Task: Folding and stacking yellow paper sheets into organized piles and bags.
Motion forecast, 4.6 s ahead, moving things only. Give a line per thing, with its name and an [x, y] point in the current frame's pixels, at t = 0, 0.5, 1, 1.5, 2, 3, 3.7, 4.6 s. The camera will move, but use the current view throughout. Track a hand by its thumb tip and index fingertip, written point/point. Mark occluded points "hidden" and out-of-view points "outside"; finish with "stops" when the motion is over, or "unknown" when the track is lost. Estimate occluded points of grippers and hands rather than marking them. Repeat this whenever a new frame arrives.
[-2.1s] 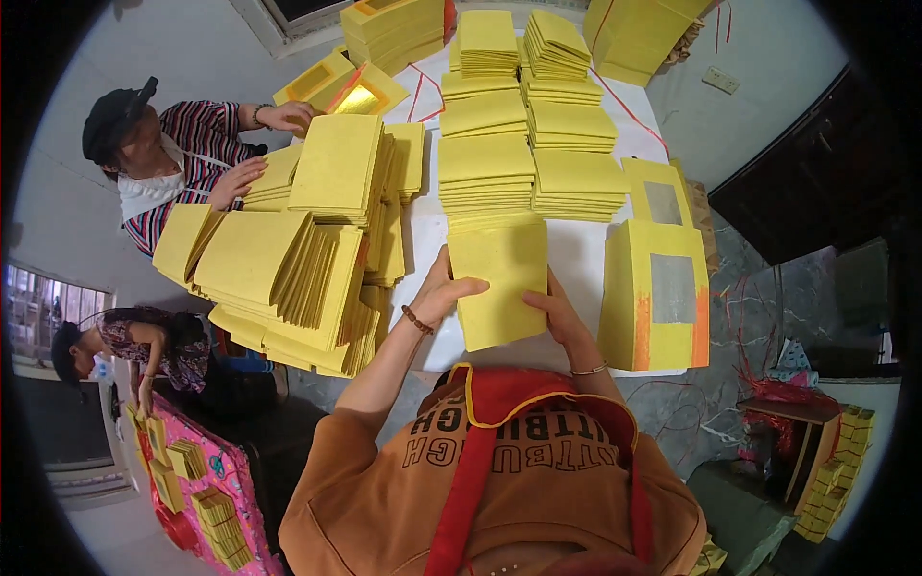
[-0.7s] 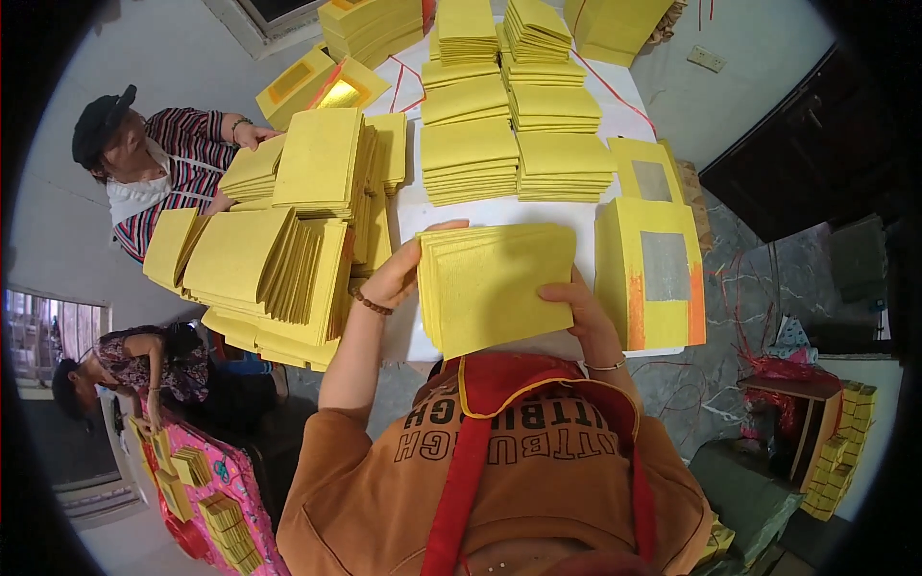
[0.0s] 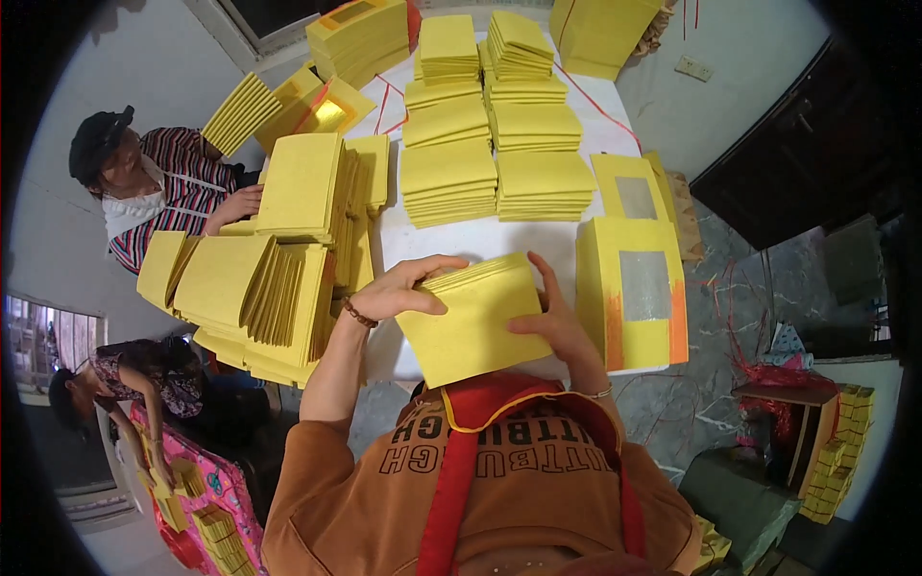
stack of folded yellow papers: [473, 317] [432, 103] [448, 85] [453, 92] [455, 91] [463, 93] stops
left hand: [443, 312]/[463, 261] [384, 115]/[404, 113] [424, 89]/[435, 90] [427, 93]/[436, 97] [432, 88]/[438, 94] [559, 281]/[561, 278] [574, 275]/[585, 271] [641, 341]/[642, 336]
right hand: [509, 329]/[529, 255] [502, 316]/[517, 287] [500, 323]/[509, 299] [501, 324]/[507, 304] [502, 322]/[509, 304] [698, 332]/[684, 293] [665, 281]/[646, 272] [692, 290]/[672, 304]

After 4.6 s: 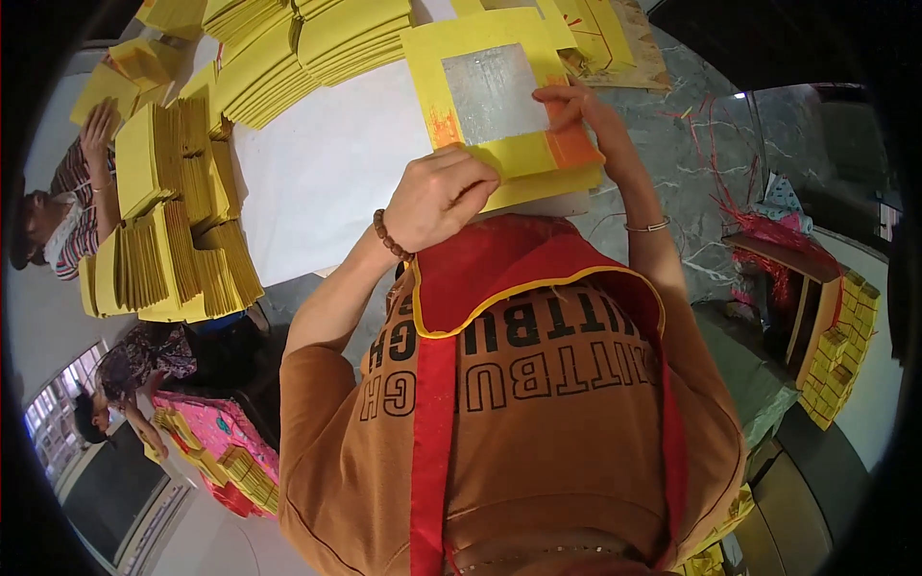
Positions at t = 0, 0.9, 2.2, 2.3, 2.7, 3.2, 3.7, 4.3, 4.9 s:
left hand: [491, 186]/[493, 179] [473, 171]/[476, 174] [510, 195]/[532, 174] [511, 204]/[534, 175] [507, 209]/[528, 170] [489, 171]/[489, 145] [427, 159]/[468, 136] [449, 116]/[446, 125] [449, 109]/[447, 100]
right hand: [582, 105]/[559, 128] [589, 175]/[545, 120] [570, 139]/[552, 123] [570, 134]/[553, 125] [571, 129]/[557, 129] [557, 133]/[543, 104] [564, 135]/[553, 116] [552, 121]/[553, 98] [551, 107]/[554, 89]

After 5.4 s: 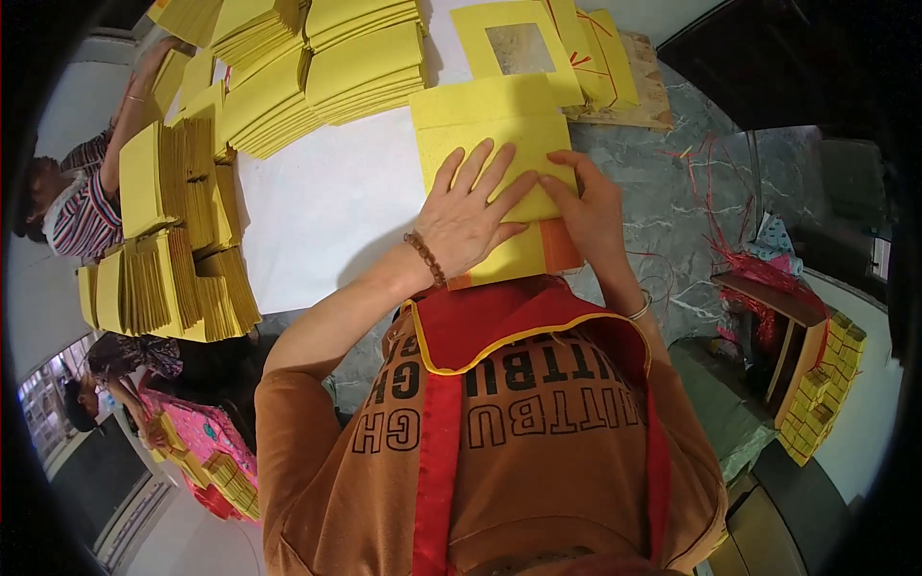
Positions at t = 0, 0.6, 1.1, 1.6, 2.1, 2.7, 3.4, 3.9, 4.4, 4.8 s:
yellow sheet with silver foil square: [494, 168] [497, 171] [408, 150] [377, 183] [365, 188] stops
yellow sheet with silver foil square: [519, 252] [519, 252] [519, 252] [519, 252] [519, 252] [497, 186] [495, 180] [498, 189] [501, 204] [494, 192]
left hand: [520, 226]/[530, 175] [520, 226]/[533, 172] [403, 183]/[411, 134] [402, 211]/[391, 180] [459, 241]/[469, 214] [487, 257]/[488, 248] [474, 231]/[476, 235] [434, 225]/[467, 200] [447, 227]/[442, 220] [455, 199]/[457, 195]
right hand: [545, 183]/[552, 163] [566, 194]/[567, 161] [592, 179]/[601, 147] [564, 200]/[576, 158] [543, 207]/[543, 186] [578, 175]/[550, 196] [574, 189]/[548, 191] [557, 210]/[550, 197] [546, 226]/[541, 203] [551, 192]/[559, 159]

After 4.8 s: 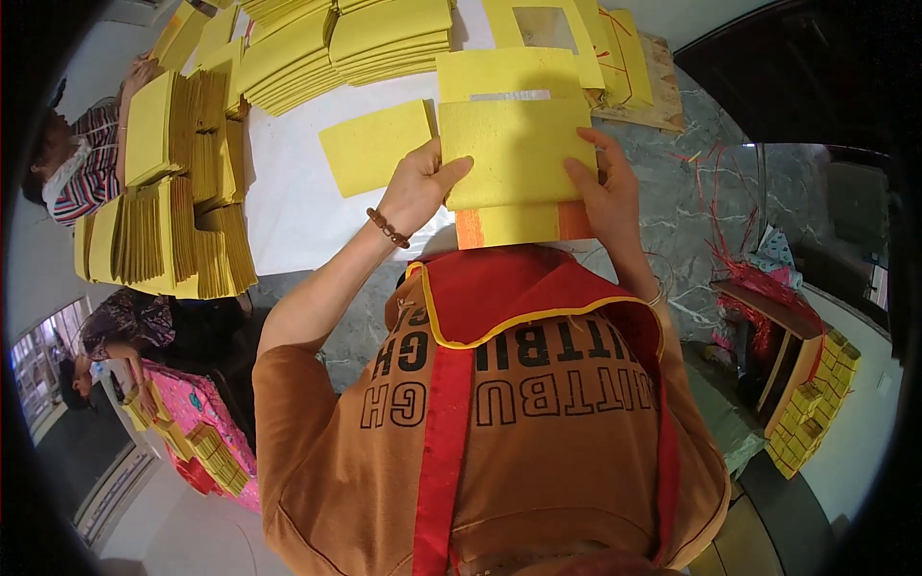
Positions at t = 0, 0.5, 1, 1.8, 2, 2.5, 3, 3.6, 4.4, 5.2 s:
yellow sheet with silver foil square: [516, 153] [517, 151] [518, 152] [380, 149] [383, 151] [387, 146] [387, 146] [374, 148] stops
yellow sheet with silver foil square: [521, 225] [521, 225] [521, 225] [521, 225] [521, 225] [521, 225] [521, 225] [518, 139] [517, 137] [519, 130]
left hand: [474, 159]/[474, 158] [531, 229]/[548, 170] [524, 211]/[543, 166] [386, 176]/[397, 143] [392, 179]/[402, 145] [401, 185]/[404, 148] [412, 176]/[404, 144] [506, 235]/[519, 211] [490, 203]/[490, 200] [455, 182]/[490, 155]
right hand: [570, 163]/[580, 132] [570, 161]/[579, 135] [586, 172]/[586, 142] [607, 168]/[599, 151] [604, 169]/[596, 154] [604, 172]/[601, 153] [564, 183]/[561, 164] [572, 168]/[558, 159] [604, 153]/[560, 159] [572, 174]/[566, 158]

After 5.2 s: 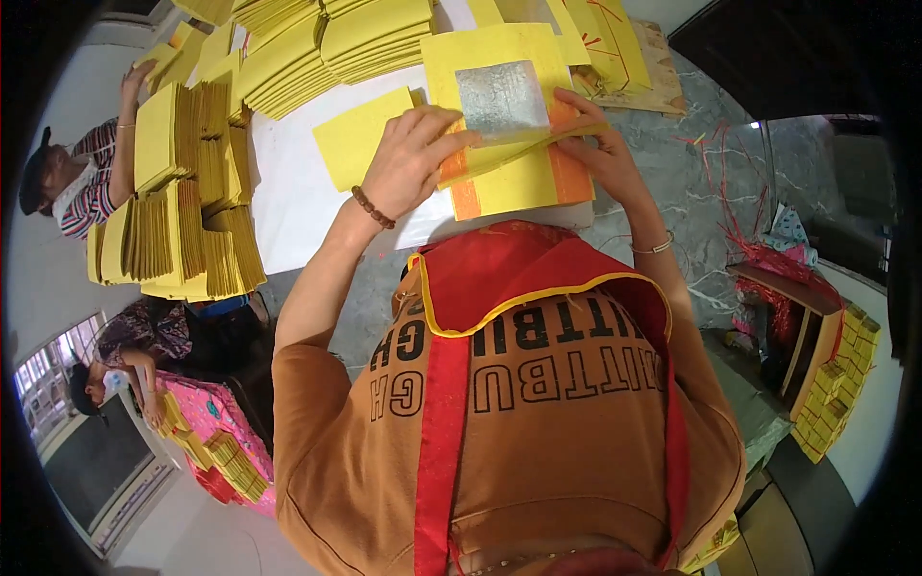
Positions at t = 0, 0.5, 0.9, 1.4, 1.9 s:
yellow sheet with silver foil square: [503, 105] [515, 143] [511, 130] stops
left hand: [444, 162]/[475, 131] [458, 176]/[452, 163] [465, 149]/[456, 144] [454, 135]/[427, 104] [522, 200]/[535, 146]
right hand: [561, 144]/[553, 129] [568, 167]/[563, 153] [568, 140]/[587, 102] [566, 136]/[584, 105] [563, 158]/[567, 139]

